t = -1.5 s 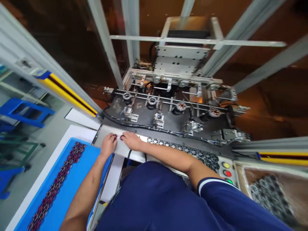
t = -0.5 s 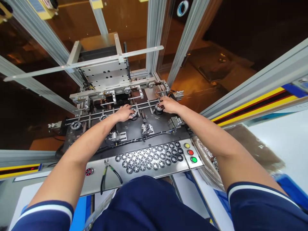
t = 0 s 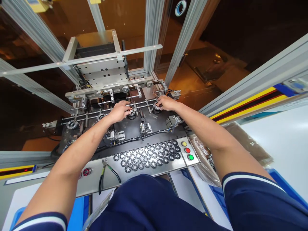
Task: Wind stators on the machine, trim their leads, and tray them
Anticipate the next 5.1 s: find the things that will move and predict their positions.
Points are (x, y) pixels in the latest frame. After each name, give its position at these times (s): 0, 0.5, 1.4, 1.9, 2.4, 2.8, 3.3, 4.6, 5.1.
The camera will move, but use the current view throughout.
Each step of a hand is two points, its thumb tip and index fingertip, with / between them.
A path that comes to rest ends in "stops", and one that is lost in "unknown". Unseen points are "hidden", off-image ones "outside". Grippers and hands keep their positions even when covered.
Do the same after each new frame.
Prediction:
red wound stator: (130, 111) (118, 122) (80, 158) (78, 186) stops
red wound stator: (158, 105) (158, 105) (159, 103) (91, 184) (88, 179) stops
bare stator core: hidden hidden hidden hidden (126, 175) (124, 177) (64, 221) (61, 208) (62, 128)
left hand: (130, 111)/(131, 111) (118, 124)/(120, 123) (85, 161)/(88, 158) (82, 185)/(80, 183) (85, 198)/(83, 194) (91, 192)/(88, 188) (72, 208)/(93, 181) (80, 202)/(78, 188) (70, 183)/(62, 180)
right hand: (159, 109)/(157, 107) (158, 109)/(157, 107) (160, 104)/(158, 106) (88, 186)/(89, 189) (131, 171)/(128, 168) (128, 176)/(126, 174) (79, 211)/(72, 205) (75, 196)/(78, 203) (68, 124)/(72, 126)

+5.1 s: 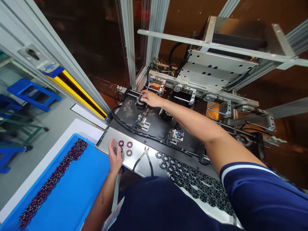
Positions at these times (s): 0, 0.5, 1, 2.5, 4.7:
bare stator core: hidden hidden hidden (168, 183) (169, 111)
left hand: (119, 146)/(113, 138) (121, 146)/(115, 138) (122, 146)/(115, 138) (173, 193)/(166, 178) (156, 160)/(161, 156)

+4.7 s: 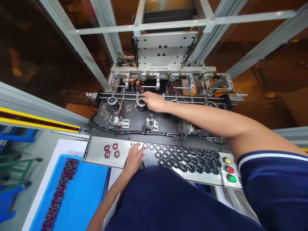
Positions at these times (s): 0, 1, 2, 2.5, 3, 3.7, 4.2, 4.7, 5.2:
bare stator core: hidden (150, 180) (173, 105) stops
bare stator core: hidden hidden (154, 163) (157, 163) (138, 160) (149, 184) (156, 173) (217, 105) (209, 105)
left hand: (143, 152)/(146, 147) (149, 183)/(144, 169) (158, 168)/(160, 163) (159, 165)/(158, 164) (138, 166)/(137, 158) (148, 190)/(142, 170) (150, 181)/(153, 172) (126, 157)/(117, 143) (127, 154)/(119, 142)
right hand: (146, 103)/(140, 101) (154, 188)/(148, 180) (175, 102)/(174, 106) (170, 105)/(171, 106) unknown

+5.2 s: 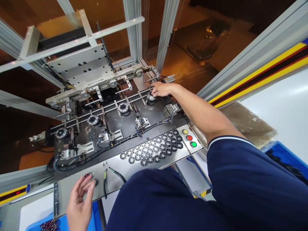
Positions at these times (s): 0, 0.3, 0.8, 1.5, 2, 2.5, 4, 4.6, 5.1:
left hand: (93, 183)/(82, 174) (93, 184)/(84, 175) (91, 188)/(84, 178) (89, 188)/(82, 179) (75, 200)/(68, 194) (68, 204)/(63, 199) (48, 174)/(22, 171) (76, 185)/(63, 187) (82, 186)/(66, 183)
right hand: (154, 94)/(153, 96) (154, 95)/(153, 97) (155, 100)/(150, 95) (149, 101)/(140, 99) (135, 107)/(125, 110) (106, 118)/(95, 121) (187, 156)/(189, 144) (191, 151)/(191, 143) (185, 148)/(187, 139)

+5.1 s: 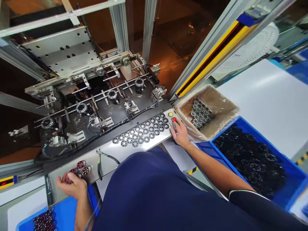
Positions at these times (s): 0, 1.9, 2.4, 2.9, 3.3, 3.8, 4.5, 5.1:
left hand: (76, 173)/(59, 172) (72, 172)/(67, 172) (73, 171)/(67, 172) (72, 173)/(67, 172) (74, 172)/(66, 173) (74, 172)/(64, 173) stops

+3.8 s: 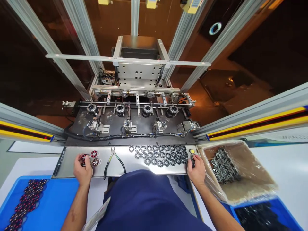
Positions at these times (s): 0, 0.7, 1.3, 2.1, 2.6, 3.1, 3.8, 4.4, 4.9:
right hand: (189, 159)/(190, 154) (189, 159)/(190, 154) (189, 159)/(191, 154) (186, 159)/(189, 156) (186, 159)/(189, 156) (187, 159)/(189, 156) (187, 160)/(189, 156) (190, 164)/(189, 160) (191, 164)/(190, 163)

